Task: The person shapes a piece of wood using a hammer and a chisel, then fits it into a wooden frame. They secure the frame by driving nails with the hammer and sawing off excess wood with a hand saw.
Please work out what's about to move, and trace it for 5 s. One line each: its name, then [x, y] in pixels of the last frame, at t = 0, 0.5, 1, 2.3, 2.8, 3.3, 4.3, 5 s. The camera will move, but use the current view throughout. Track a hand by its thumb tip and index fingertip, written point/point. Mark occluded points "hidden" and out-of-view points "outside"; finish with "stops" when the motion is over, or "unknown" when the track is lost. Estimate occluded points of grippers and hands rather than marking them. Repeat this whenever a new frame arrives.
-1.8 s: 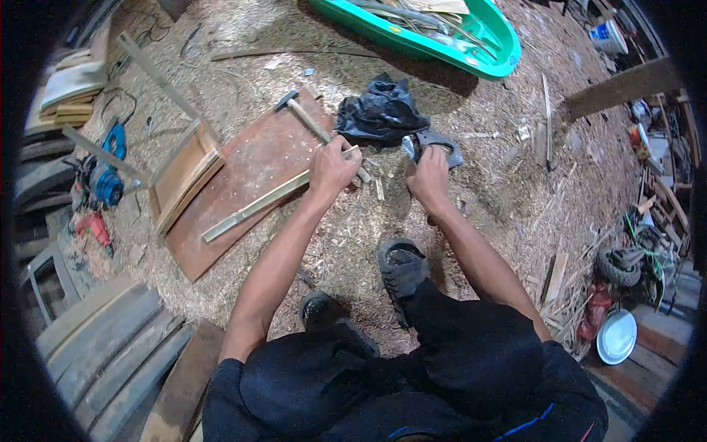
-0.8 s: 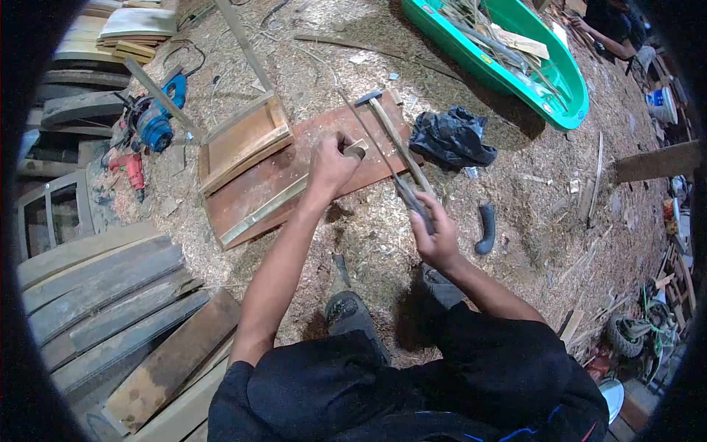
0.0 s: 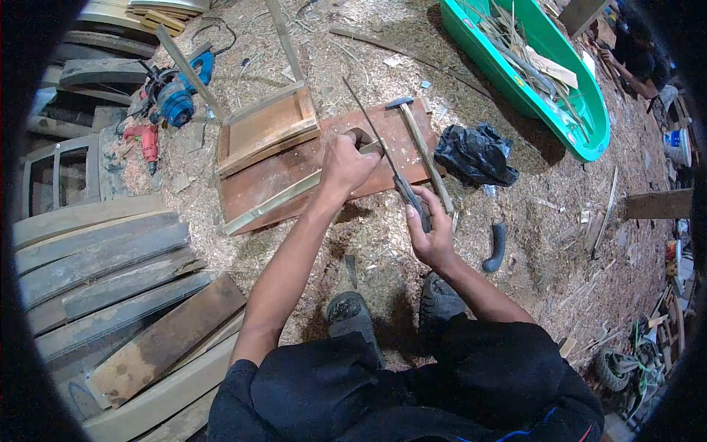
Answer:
long pale wooden strip: [302, 186] [296, 183] [296, 193] [291, 197] [291, 198] [294, 199] [296, 206] [299, 183]
hand saw with grey handle: [387, 157] [405, 152] [390, 175] [375, 184] [374, 184] [375, 187] [377, 185] [368, 62]
left hand: [374, 152]/[369, 149] [372, 147]/[364, 148] [359, 162]/[353, 158] [360, 166]/[350, 163] [361, 166]/[350, 163] [356, 169]/[351, 165] [356, 175]/[353, 168] [364, 160]/[361, 148]
right hand: [409, 210]/[412, 187] [425, 211]/[429, 189] [408, 212]/[411, 197] [397, 222]/[400, 207] [396, 224]/[399, 208] [396, 226]/[399, 210] [402, 226]/[403, 214] [407, 94]/[413, 90]

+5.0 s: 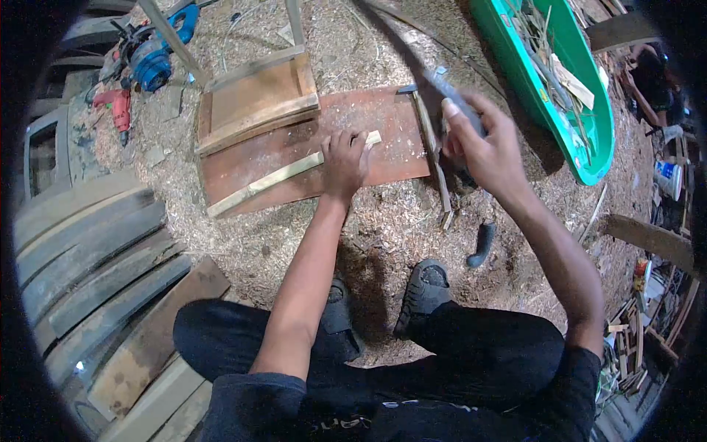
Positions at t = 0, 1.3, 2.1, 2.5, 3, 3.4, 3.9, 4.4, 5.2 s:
hand saw with grey handle: [420, 69] [388, 170] [390, 174] [388, 167] [388, 168] [387, 165] [391, 174] [391, 174] [389, 168]
left hand: [368, 150]/[366, 136] [369, 164]/[376, 150] [372, 166]/[375, 152] [371, 166]/[376, 152] [370, 161]/[368, 147] stops
right hand: [449, 110]/[449, 98] [398, 215]/[407, 198] [400, 213]/[406, 198] [397, 211]/[404, 196] [397, 209]/[404, 194] [396, 207]/[402, 192] [399, 215]/[402, 202] [399, 216]/[404, 203] [400, 209]/[404, 198]

